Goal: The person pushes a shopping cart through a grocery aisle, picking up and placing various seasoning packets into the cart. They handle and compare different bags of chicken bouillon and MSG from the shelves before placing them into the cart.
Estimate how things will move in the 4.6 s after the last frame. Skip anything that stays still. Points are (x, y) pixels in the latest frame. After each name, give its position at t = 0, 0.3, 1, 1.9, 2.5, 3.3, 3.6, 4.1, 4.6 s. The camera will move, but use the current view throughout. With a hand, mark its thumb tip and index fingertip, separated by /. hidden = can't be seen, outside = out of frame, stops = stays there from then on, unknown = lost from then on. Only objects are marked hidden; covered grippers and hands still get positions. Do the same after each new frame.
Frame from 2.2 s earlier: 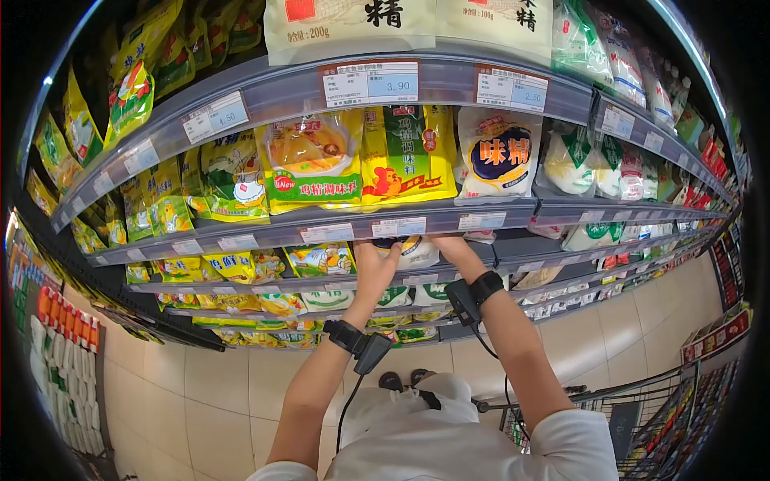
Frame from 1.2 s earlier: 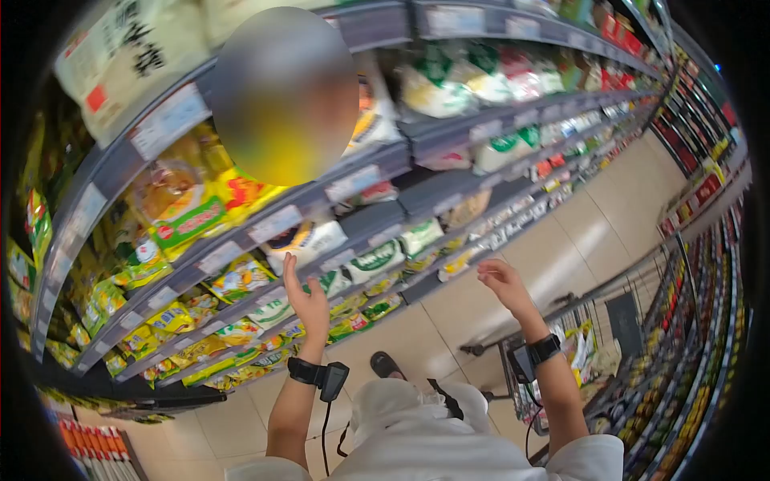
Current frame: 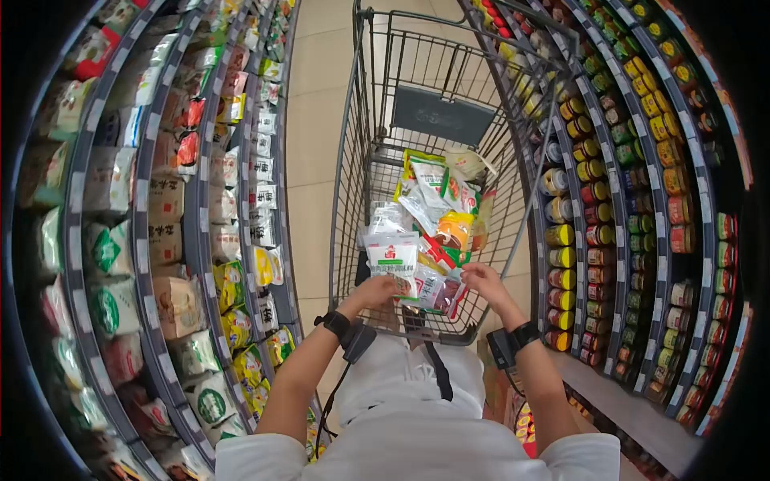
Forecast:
yellow chicken bouillon bag with rooster picture: (420, 172) (420, 172) (421, 168) (405, 151) (418, 188) outside outside outside outside
left hand: (398, 290)/(396, 290) (397, 235)/(396, 234) (397, 192)/(392, 187) (417, 143)/(417, 139) (412, 237)/(408, 204) outside outside outside outside
right hand: (465, 277)/(461, 270) (443, 241)/(442, 234) (404, 166)/(397, 159) (420, 154)/(418, 149) (460, 168)/(445, 155) outside outside outside outside

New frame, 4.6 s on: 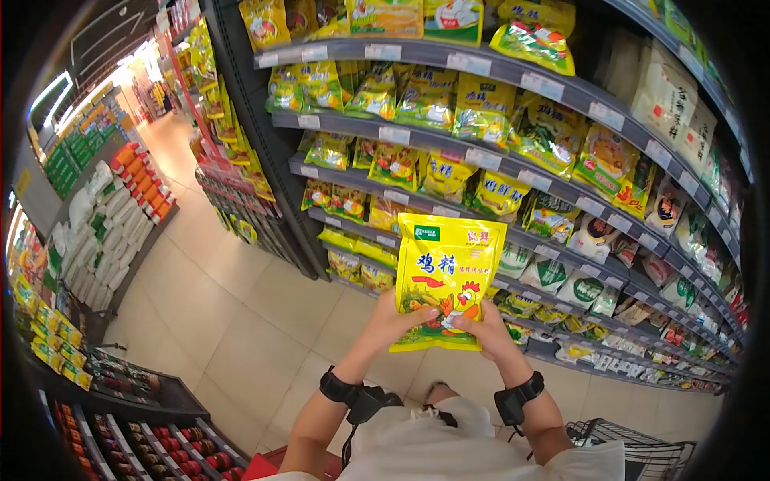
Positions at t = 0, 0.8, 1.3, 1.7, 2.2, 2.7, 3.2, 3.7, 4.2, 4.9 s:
yellow chicken bouillon bag with rooster picture: (443, 283) (400, 199) (370, 189) (344, 203) (349, 205) (348, 207) (329, 180) (333, 212) (337, 209) (348, 214)
left hand: (437, 314)/(431, 287) (389, 208)/(391, 202) (356, 198)/(364, 194) (329, 207)/(341, 205) (334, 209)/(344, 210) (333, 208)/(344, 209) (314, 185)/(323, 186) (320, 213)/(331, 213) (322, 210)/(334, 211) (330, 213)/(340, 210)
right hand: (454, 321)/(454, 297) (414, 217)/(415, 209) (377, 200)/(383, 195) (349, 210)/(356, 210) (352, 209)/(363, 205) (352, 212)/(365, 210) (332, 185)/(343, 179) (339, 215)/(348, 214) (348, 210)/(351, 211) (369, 225)/(369, 227)

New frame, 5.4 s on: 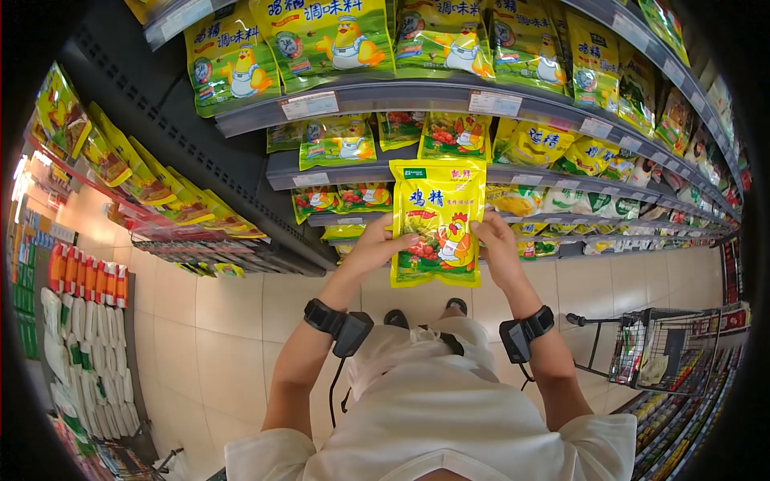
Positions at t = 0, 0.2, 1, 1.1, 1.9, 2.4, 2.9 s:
yellow chicken bouillon bag with rooster picture: (437, 224) (433, 216) (497, 224) (498, 224) (442, 227) (432, 136) (427, 138)
yellow chicken bouillon bag with rooster picture: (455, 136) (455, 136) (452, 133) (441, 143) (444, 231) (433, 139) (428, 139)
left hand: (417, 238)/(419, 219) (415, 232)/(415, 214) (438, 114)/(435, 114) (423, 128)/(424, 128) (441, 251)/(440, 224) (422, 120)/(421, 117) (417, 130)/(406, 112)
right hand: (472, 227)/(473, 220) (457, 228)/(466, 211) (515, 241)/(527, 228) (518, 240)/(529, 226) (464, 234)/(470, 216) (453, 117)/(456, 107) (444, 130)/(460, 109)

